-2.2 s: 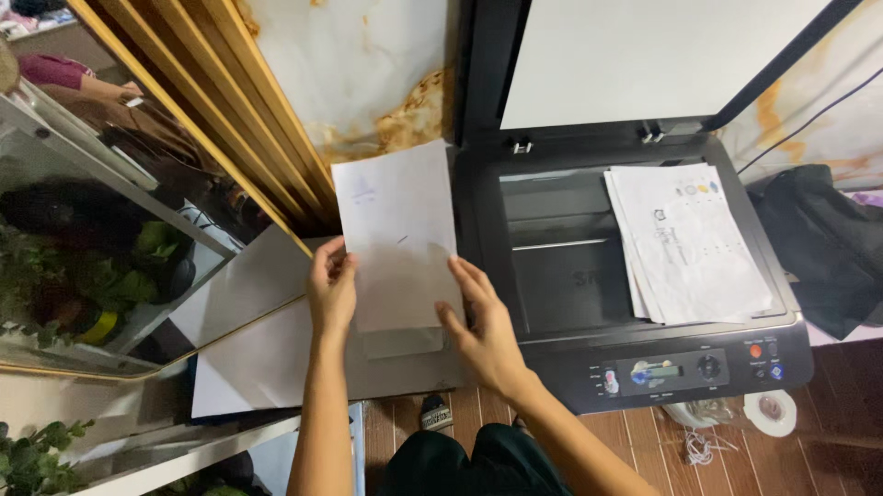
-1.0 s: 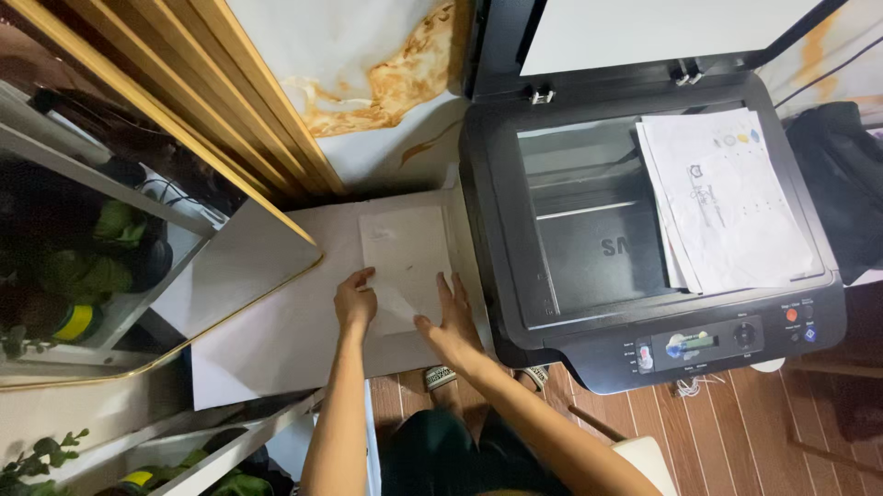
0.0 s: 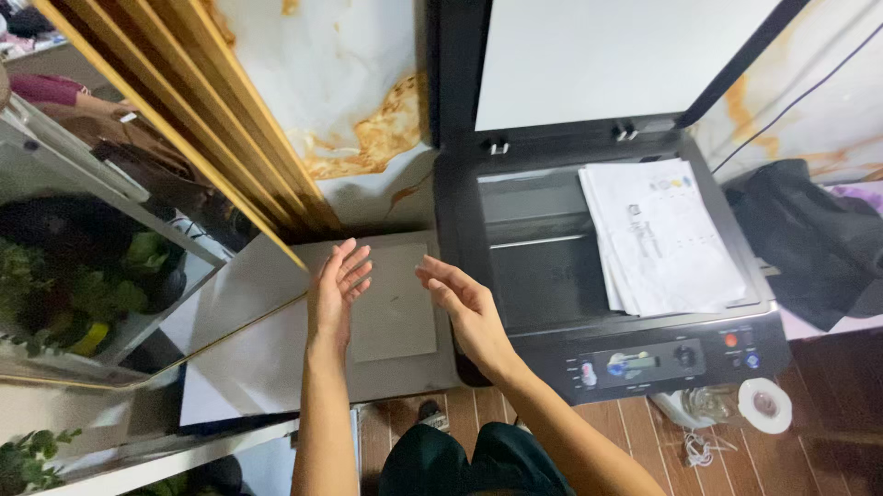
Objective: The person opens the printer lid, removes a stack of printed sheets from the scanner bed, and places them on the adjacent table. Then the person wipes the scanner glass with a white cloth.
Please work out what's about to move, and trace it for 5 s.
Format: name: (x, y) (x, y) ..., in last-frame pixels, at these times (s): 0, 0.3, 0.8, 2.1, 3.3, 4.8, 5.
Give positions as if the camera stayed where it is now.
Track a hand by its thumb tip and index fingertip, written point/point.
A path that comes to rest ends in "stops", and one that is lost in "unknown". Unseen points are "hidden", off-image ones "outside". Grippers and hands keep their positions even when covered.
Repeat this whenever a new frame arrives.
stack of printed sheets with black logo: (660, 236) (660, 236) (660, 236) (653, 252) (566, 220) (364, 256) (375, 268)
left hand: (336, 251)/(354, 243) (377, 242)/(387, 229) (463, 237)/(471, 226) (614, 271)/(596, 232) (530, 269)/(500, 231) (328, 294)/(320, 271) (338, 297)/(332, 277)
right hand: (435, 285)/(425, 260) (494, 272)/(479, 254) (597, 263)/(580, 247) (707, 278)/(727, 252) (639, 251)/(655, 227) (383, 326)/(409, 280) (382, 317)/(409, 284)

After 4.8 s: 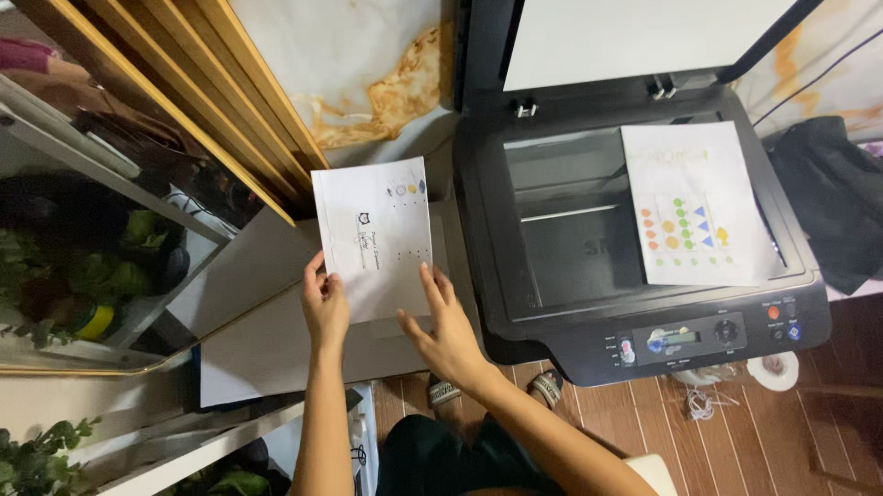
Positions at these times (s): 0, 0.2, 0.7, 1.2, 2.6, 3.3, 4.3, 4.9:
stack of printed sheets with black logo: (375, 240) (385, 251) (403, 267) (403, 271) (403, 305) stops
sheet with colorful shapes: (695, 204) (695, 204) (695, 204) (695, 204) (695, 204) (662, 227) (624, 213) (510, 192)
left hand: (336, 279)/(327, 255) (346, 281)/(338, 260) (368, 292)/(362, 275) (370, 297)/(361, 283) (465, 212)/(465, 194) (623, 229)/(588, 208) (603, 242)/(579, 203) (459, 231)/(444, 201)
right hand: (402, 317)/(426, 266) (398, 306)/(423, 269) (414, 300)/(437, 274) (411, 303)/(431, 272) (587, 250)/(573, 228) (742, 262)/(751, 242) (699, 249)/(716, 220) (587, 241)/(590, 208)

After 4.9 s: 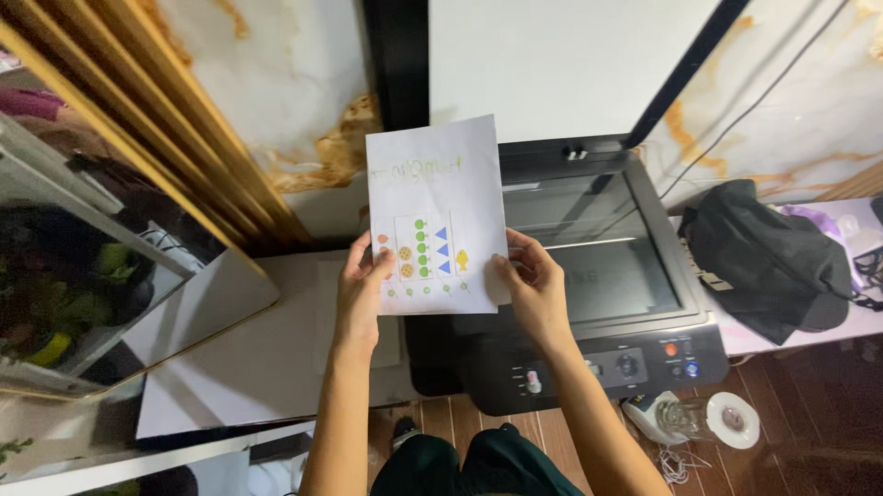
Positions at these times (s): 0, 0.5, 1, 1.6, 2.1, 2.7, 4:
sheet with colorful shapes: (436, 220) (356, 239) (346, 293) (361, 309) (356, 303) (358, 321) (358, 321)
left hand: (392, 253)/(383, 229) (323, 276)/(315, 258) (313, 316)/(306, 301) (329, 327)/(327, 317) (331, 322)/(312, 310) (303, 269)/(313, 256) (596, 259)/(597, 247)
right hand: (497, 260)/(501, 233) (393, 292)/(412, 242) (349, 341)/(376, 304) (361, 338)/(391, 308) (354, 331)/(376, 295) (397, 289)/(402, 255) (695, 275)/(673, 263)

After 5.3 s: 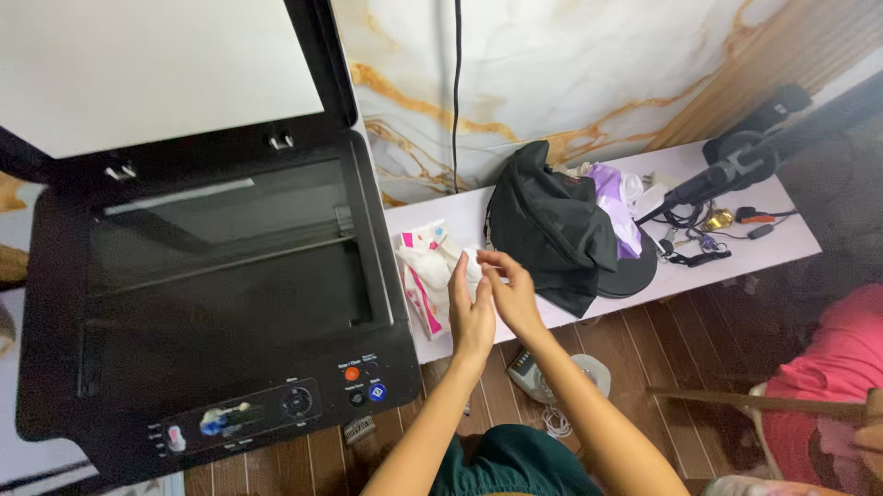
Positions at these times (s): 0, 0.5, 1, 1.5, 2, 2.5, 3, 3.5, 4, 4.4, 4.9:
white wipe cloth: (436, 269) (436, 269) (457, 259) (493, 213) (444, 248) (333, 241) (296, 258) (242, 298) (212, 279) (247, 263) (254, 290)
left hand: (482, 282)/(465, 258) (465, 306)/(458, 278) (464, 299)/(444, 271) (518, 269)/(458, 246) (423, 232)/(419, 212) (355, 242)/(379, 239) (307, 248)/(327, 243) (249, 255)/(257, 250) (277, 266)/(275, 222) (303, 235)/(326, 230) (324, 255)/(346, 249)
right hand: (486, 268)/(479, 255) (468, 270)/(459, 262) (479, 267)/(471, 263) (498, 225)/(496, 218) (467, 234)/(465, 232) (379, 256)/(384, 237) (383, 236)/(375, 240) (376, 245)/(385, 250) (328, 259)/(367, 221) (322, 286)/(329, 234) (350, 228)/(361, 236)

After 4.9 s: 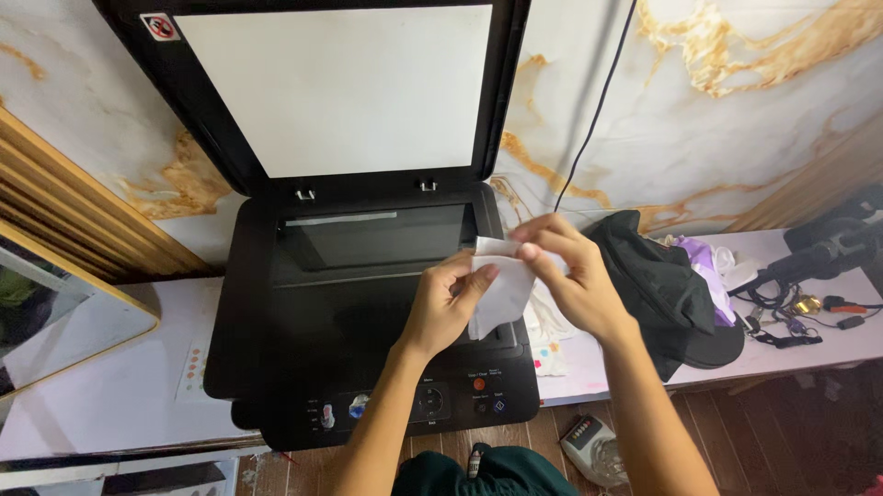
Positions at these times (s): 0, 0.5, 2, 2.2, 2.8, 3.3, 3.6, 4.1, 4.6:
white wipe cloth: (499, 282) (492, 277) (486, 257) (489, 239) (477, 192) (467, 199) (444, 193) (479, 195) (471, 193)
left hand: (493, 270)/(503, 269) (480, 265)/(470, 230) (452, 238)/(445, 230) (449, 239)/(442, 225) (438, 241)/(434, 221) (413, 212)/(405, 195) stops
right hand: (522, 251)/(521, 259) (513, 275)/(520, 267) (464, 295)/(485, 254) (461, 279)/(485, 237) (468, 217)/(471, 186) (454, 217)/(455, 188) (433, 210)/(432, 188) (467, 209)/(472, 188) (456, 210)/(454, 188)

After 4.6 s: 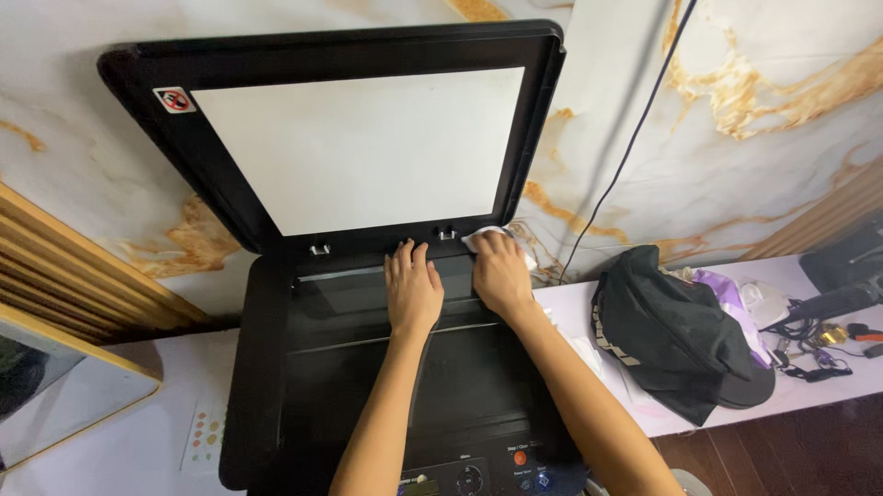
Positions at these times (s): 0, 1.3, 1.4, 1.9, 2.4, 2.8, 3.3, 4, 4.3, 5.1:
right hand: (479, 259)/(475, 236) (507, 268)/(498, 244) (510, 277)/(501, 253) (501, 254)/(493, 237) (474, 256)/(459, 236) (479, 251)/(476, 232) (479, 256)/(475, 243) (492, 250)/(493, 234) (486, 252)/(486, 236) (490, 250)/(485, 236)

